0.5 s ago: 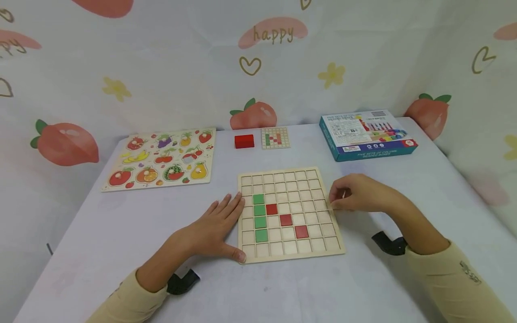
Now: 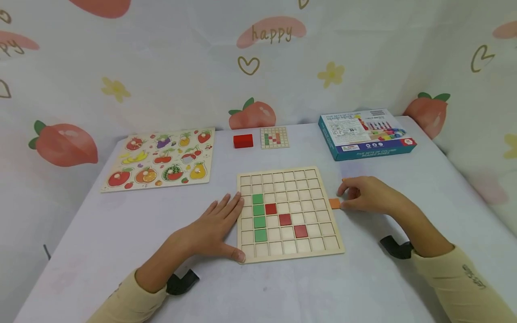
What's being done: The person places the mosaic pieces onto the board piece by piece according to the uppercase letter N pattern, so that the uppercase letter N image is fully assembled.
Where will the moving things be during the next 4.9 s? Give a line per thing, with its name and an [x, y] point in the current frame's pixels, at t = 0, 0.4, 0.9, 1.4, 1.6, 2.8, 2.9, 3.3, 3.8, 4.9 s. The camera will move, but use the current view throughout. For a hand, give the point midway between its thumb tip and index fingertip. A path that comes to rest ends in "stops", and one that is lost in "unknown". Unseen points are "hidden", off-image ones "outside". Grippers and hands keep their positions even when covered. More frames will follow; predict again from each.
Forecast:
orange square tile: [334, 204] [336, 205] [336, 205] [330, 202] [323, 205] [298, 219] stops
orange square tile: [348, 182] [348, 182] [348, 182] [348, 182] [348, 182] [348, 182] [348, 182] [347, 183] [346, 184] [338, 185]
right hand: [339, 204] [336, 207] [335, 203] [331, 199] [323, 202] [299, 213] [303, 207] [335, 182] [343, 180] [335, 182]

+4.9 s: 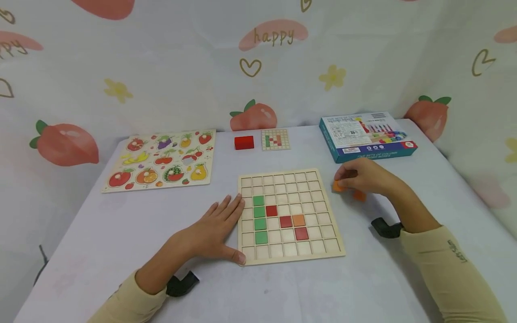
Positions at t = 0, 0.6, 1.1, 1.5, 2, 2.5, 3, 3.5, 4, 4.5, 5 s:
orange square tile: [338, 187] [307, 200] [296, 207] stops
orange square tile: [359, 195] [359, 195] [359, 195] [359, 195] hidden hidden hidden hidden hidden hidden [309, 192]
right hand: [336, 184] [305, 197] [295, 206] [298, 207] [322, 197] [347, 197] [352, 195] [354, 197] [348, 192] [326, 193] [304, 195]

